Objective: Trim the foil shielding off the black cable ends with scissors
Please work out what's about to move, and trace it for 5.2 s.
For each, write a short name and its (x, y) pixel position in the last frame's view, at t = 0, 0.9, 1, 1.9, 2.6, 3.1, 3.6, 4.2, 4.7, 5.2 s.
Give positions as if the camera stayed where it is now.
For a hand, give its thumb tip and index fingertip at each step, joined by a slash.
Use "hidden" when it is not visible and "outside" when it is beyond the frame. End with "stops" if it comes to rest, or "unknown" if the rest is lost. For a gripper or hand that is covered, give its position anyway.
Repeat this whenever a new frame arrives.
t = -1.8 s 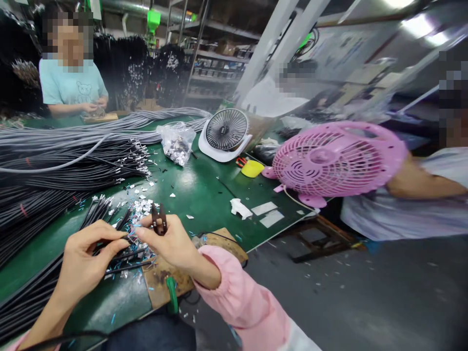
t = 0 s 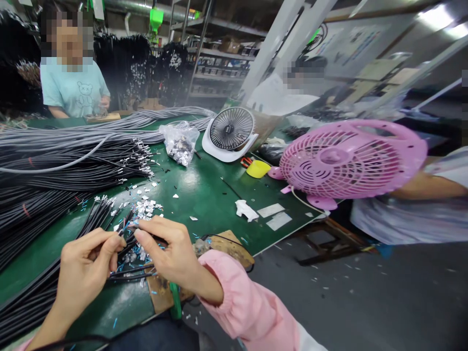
small dark thread-snip scissors: (155, 239) (154, 238) (155, 239) (164, 225) (157, 241) (162, 226) (164, 227) (162, 220) (168, 219) (169, 219)
black cable: (102, 250) (107, 250) (106, 251) (111, 251) (109, 253) (107, 250) (109, 251) (124, 243) (124, 241) (121, 240)
left hand: (121, 233)/(123, 254) (127, 242)/(129, 250) (126, 241)/(127, 248) (128, 244)/(127, 255) (126, 244)/(126, 257) (125, 239)/(121, 249) (129, 243)/(127, 253) (132, 238)/(122, 264) (132, 239)/(123, 261) (131, 237)/(124, 258)
right hand: (134, 228)/(126, 237) (134, 237)/(135, 248) (134, 237)/(134, 246) (136, 232)/(140, 248) (135, 234)/(141, 248) (138, 227)/(149, 240) (138, 238)/(140, 239) (130, 240)/(127, 223) (129, 243)/(131, 225) (128, 239)/(130, 224)

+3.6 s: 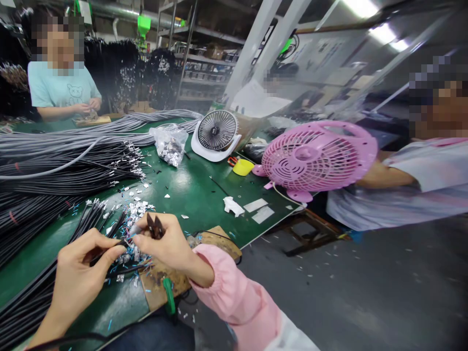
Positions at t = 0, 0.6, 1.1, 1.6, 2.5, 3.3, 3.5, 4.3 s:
small dark thread-snip scissors: (155, 226) (153, 219) (159, 218) (160, 218) (164, 211) (136, 217) (138, 210) (141, 222)
black cable: (102, 253) (117, 244) (116, 242) (113, 241) hidden hidden hidden hidden
left hand: (122, 244)/(120, 253) (125, 238)/(115, 265) (125, 239)/(116, 262) (124, 238)/(117, 258) (105, 230)/(104, 233) (109, 221)/(109, 224) (105, 222)/(103, 227) (108, 225)/(107, 233)
right hand: (131, 238)/(132, 239) (123, 240)/(119, 224) (121, 243)/(123, 225) (120, 238)/(122, 225) (147, 205)/(139, 228) (119, 215)/(116, 222) (117, 214)/(119, 203) (118, 218)/(111, 220)

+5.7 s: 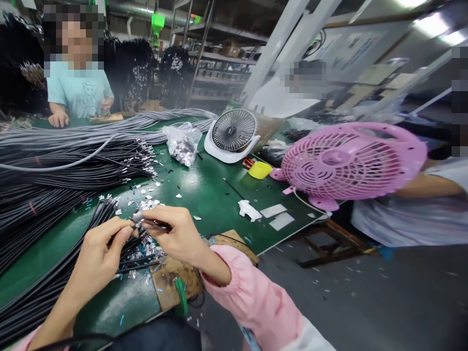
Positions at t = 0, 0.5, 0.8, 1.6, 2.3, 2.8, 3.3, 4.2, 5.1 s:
small dark thread-snip scissors: (159, 224) (162, 222) (164, 228) (157, 228) (160, 212) (159, 223) (160, 235) (162, 235) (164, 224)
black cable: (117, 235) (118, 236) (126, 229) (119, 232) (119, 240) (115, 236) (116, 237) (117, 236) (122, 239)
left hand: (130, 227)/(136, 238) (132, 230)/(137, 238) (135, 224)/(132, 246) (139, 230)/(132, 236) (130, 233)/(130, 243) (115, 231)/(121, 237) (119, 235)/(116, 236) (122, 226)/(124, 253) (135, 236)/(131, 246)
right hand: (142, 222)/(131, 226) (139, 219)/(136, 214) (141, 224)/(136, 230) (141, 224)/(138, 232) (133, 227)/(145, 237) (137, 223)/(134, 216) (136, 226)/(137, 251) (139, 225)/(132, 236) (135, 220)/(148, 233)

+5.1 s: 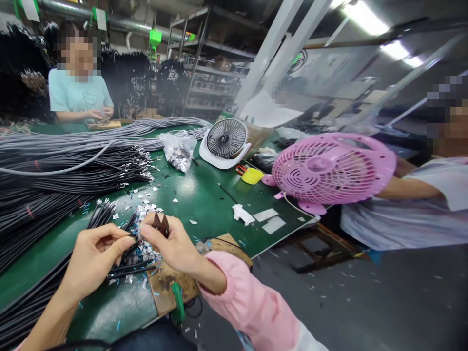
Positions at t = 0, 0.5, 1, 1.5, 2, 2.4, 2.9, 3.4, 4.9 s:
small dark thread-snip scissors: (161, 225) (163, 228) (178, 213) (155, 259) (152, 244) (157, 240) (155, 239) (166, 232) (162, 226)
black cable: (120, 241) (119, 241) (117, 242) (119, 235) (121, 240) (115, 243) (120, 243) (116, 246) (109, 242)
left hand: (133, 237)/(129, 247) (135, 238)/(133, 242) (137, 236)/(126, 251) (139, 232)/(130, 241) (142, 235)/(131, 251) (138, 237)/(128, 249) (138, 243)/(130, 255) (129, 238)/(123, 249) (118, 233)/(119, 241)
right hand: (133, 222)/(146, 235) (137, 230)/(145, 242) (168, 203)/(159, 207) (138, 241)/(134, 251) (138, 235)/(136, 246) (138, 235)/(139, 245) (142, 236)/(138, 240) (141, 233)/(141, 243) (139, 227)/(138, 209)

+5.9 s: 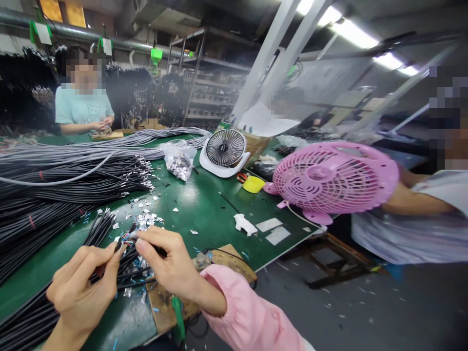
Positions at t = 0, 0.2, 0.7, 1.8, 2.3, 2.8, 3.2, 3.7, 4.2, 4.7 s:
small dark thread-snip scissors: (156, 250) (156, 249) (157, 249) (160, 248) (153, 247) (150, 250) (159, 232) (195, 207) (163, 239) (158, 244)
left hand: (114, 249)/(119, 254) (114, 248)/(119, 251) (113, 248)/(118, 251) (117, 241)/(125, 252) (125, 246)/(132, 247) (127, 246)/(132, 251) (129, 247)/(127, 261) (130, 242)/(128, 255) stops
right hand: (129, 248)/(127, 258) (129, 249)/(127, 258) (134, 243)/(128, 257) (139, 238)/(135, 255) (137, 243)/(134, 250) (140, 243)/(136, 252) (130, 244)/(144, 257) (163, 211)/(178, 225) (142, 239)/(144, 253) (144, 241)/(136, 243)

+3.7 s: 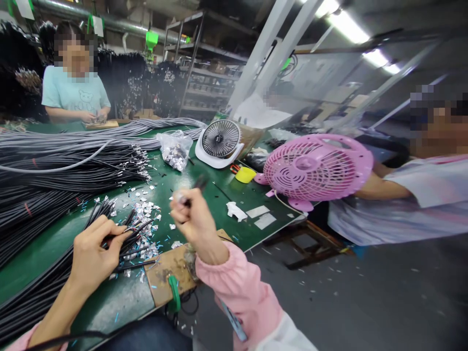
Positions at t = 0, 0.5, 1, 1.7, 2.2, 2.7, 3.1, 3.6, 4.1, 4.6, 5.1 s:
small dark thread-snip scissors: (194, 192) (163, 223) (158, 227) (159, 229) (165, 214) (166, 216) (161, 228) (154, 230) (148, 231) (148, 226) (149, 235)
black cable: hidden hidden hidden hidden hidden hidden hidden (99, 224) (107, 229) (106, 234) (105, 237)
left hand: (130, 227)/(129, 239) (128, 229)/(126, 238) (129, 228)/(129, 236) (128, 228)/(128, 236) (131, 231)/(131, 239) (127, 230)/(129, 242) (132, 228)/(129, 239) (108, 223)/(107, 226) (122, 220)/(121, 215) (120, 225)/(120, 229) (118, 226)/(117, 232)
right hand: (162, 196)/(177, 210) (142, 223)/(144, 236) (144, 225)/(137, 227) (145, 225)/(138, 229) (145, 228)/(144, 229) (138, 229)/(132, 213) (139, 223)/(129, 216) (135, 239)/(117, 234) (134, 229)/(130, 235) (127, 227)/(128, 210) (128, 227)/(122, 230)

